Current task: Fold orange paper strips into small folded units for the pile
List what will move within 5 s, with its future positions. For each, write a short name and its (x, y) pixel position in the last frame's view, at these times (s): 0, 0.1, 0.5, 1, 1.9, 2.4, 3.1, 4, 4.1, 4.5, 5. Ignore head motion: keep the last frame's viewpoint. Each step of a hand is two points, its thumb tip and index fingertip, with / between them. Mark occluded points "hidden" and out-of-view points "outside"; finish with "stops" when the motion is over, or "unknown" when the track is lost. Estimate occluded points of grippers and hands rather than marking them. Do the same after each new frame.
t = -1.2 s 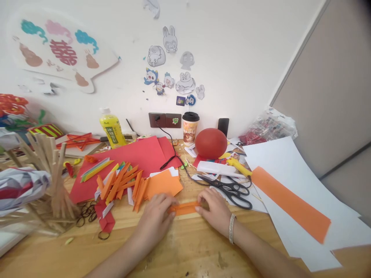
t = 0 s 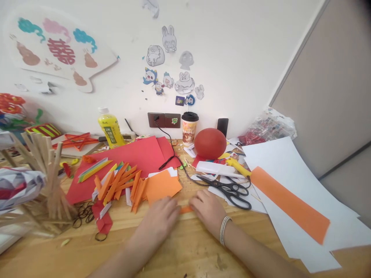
small orange paper rectangle: (163, 188) (163, 188) (163, 188) (163, 188) (162, 187) (182, 215) (183, 216) (184, 216) stops
left hand: (177, 214)/(180, 214) (181, 225)/(188, 215) (165, 238)/(178, 221) (156, 231)/(171, 224) (156, 203)/(159, 194) (170, 224)/(176, 224) (191, 253)/(196, 238) (184, 255)/(197, 232) (183, 255)/(197, 232) (183, 255)/(197, 230) (179, 259)/(197, 232)
right hand: (192, 204)/(190, 207) (191, 207)/(188, 209) (199, 217)/(191, 207) (202, 229)/(191, 207) (190, 240)/(183, 207) (191, 229)/(188, 213) (195, 217)/(191, 220) (194, 211)/(190, 214) (195, 211)/(190, 214) (192, 212)/(189, 212) (202, 214)/(196, 203)

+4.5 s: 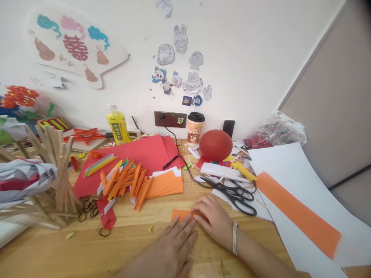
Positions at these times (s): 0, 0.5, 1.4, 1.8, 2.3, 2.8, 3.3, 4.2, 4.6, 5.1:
small orange paper rectangle: (188, 216) (190, 217) (190, 224) (180, 221) (183, 221) (186, 219) (186, 217) stops
left hand: (185, 256)/(200, 233) (181, 261)/(200, 234) (179, 223)/(184, 224) (179, 227)/(178, 234) (177, 241)/(178, 251) (182, 231)/(182, 239) (182, 226)/(181, 234) (183, 221)/(183, 227) (185, 224)/(179, 232) (185, 225)/(179, 231)
right hand: (196, 214)/(192, 213) (206, 216)/(199, 204) (195, 219)/(190, 217) (194, 228)/(190, 235) (193, 235)/(193, 240) (190, 235)/(195, 232) (189, 234)/(194, 229) (185, 235)/(193, 226) (185, 236)/(193, 226) (187, 237)/(193, 222)

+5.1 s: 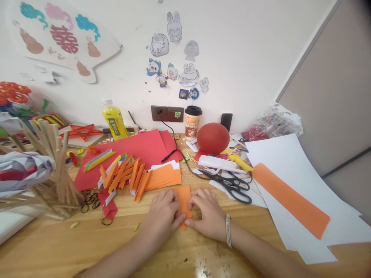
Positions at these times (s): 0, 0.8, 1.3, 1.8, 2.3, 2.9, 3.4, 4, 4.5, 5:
small orange paper rectangle: (184, 205) (184, 206) (185, 205) (183, 204) (183, 205) (192, 211) (188, 207) (185, 206) (186, 210) (186, 206)
left hand: (183, 214)/(178, 219) (177, 215)/(177, 220) (180, 216)/(178, 219) (182, 212)/(176, 212) (181, 210)/(175, 211) (174, 228)/(192, 229) (178, 219)/(190, 223) (180, 222)/(185, 224) (181, 225)/(181, 229) (183, 213)/(182, 219)
right hand: (185, 225)/(190, 211) (184, 225)/(187, 210) (182, 226)/(187, 210) (182, 227)/(186, 210) (184, 229)/(186, 210) (207, 194)/(202, 190) (196, 222)/(190, 211) (191, 213)/(190, 215) (190, 229)/(192, 223) (193, 213)/(194, 214)

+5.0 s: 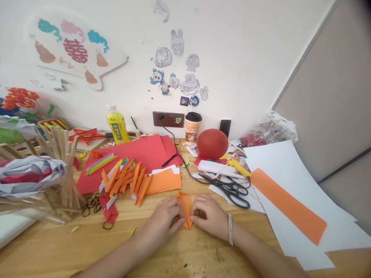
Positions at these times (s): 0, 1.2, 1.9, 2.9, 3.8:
left hand: (183, 217)/(182, 224) (184, 213)/(182, 215) (183, 213)/(182, 215) (183, 213)/(183, 215) (183, 217)/(182, 219)
right hand: (193, 218)/(194, 219) (192, 213)/(191, 212) (189, 215)/(191, 208) stops

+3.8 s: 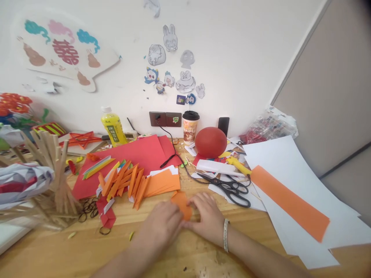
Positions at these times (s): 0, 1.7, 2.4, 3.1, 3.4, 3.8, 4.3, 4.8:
small orange paper rectangle: (182, 206) (183, 205) (183, 203) (183, 202) (183, 203) (183, 225) (186, 207) (185, 208)
right hand: (186, 222)/(188, 209) (195, 207)/(197, 210) (194, 205)/(197, 208) (197, 205)/(195, 204) (199, 209)/(192, 207) (193, 215)/(181, 213) (196, 209)/(198, 207) (194, 211)/(196, 209)

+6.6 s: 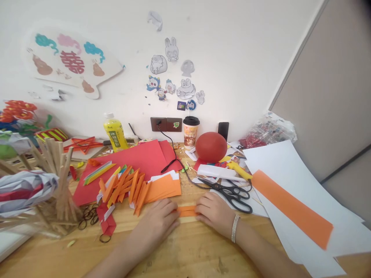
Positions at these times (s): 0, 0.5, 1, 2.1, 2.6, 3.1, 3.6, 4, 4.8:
small orange paper rectangle: (187, 211) (185, 211) (186, 210) (181, 214) (179, 217) (183, 223) (124, 181) hidden hidden
small orange paper rectangle: (163, 188) (163, 188) (163, 188) (163, 188) (163, 188) (163, 188) (163, 188) (164, 191) (186, 220)
left hand: (180, 218)/(180, 220) (178, 212)/(177, 219) (174, 213)/(178, 212) (166, 217)/(168, 221) (162, 222)/(168, 222) (169, 225)/(173, 231) (132, 187)/(124, 190) (151, 201)/(162, 197) (180, 229)/(180, 235)
right hand: (195, 214)/(197, 215) (197, 208)/(195, 213) (196, 207)/(193, 209) (197, 214)/(191, 210) (196, 215)/(189, 214) (191, 221)/(190, 224) (201, 206)/(195, 202) (199, 210)/(192, 211) (193, 226)/(195, 226)

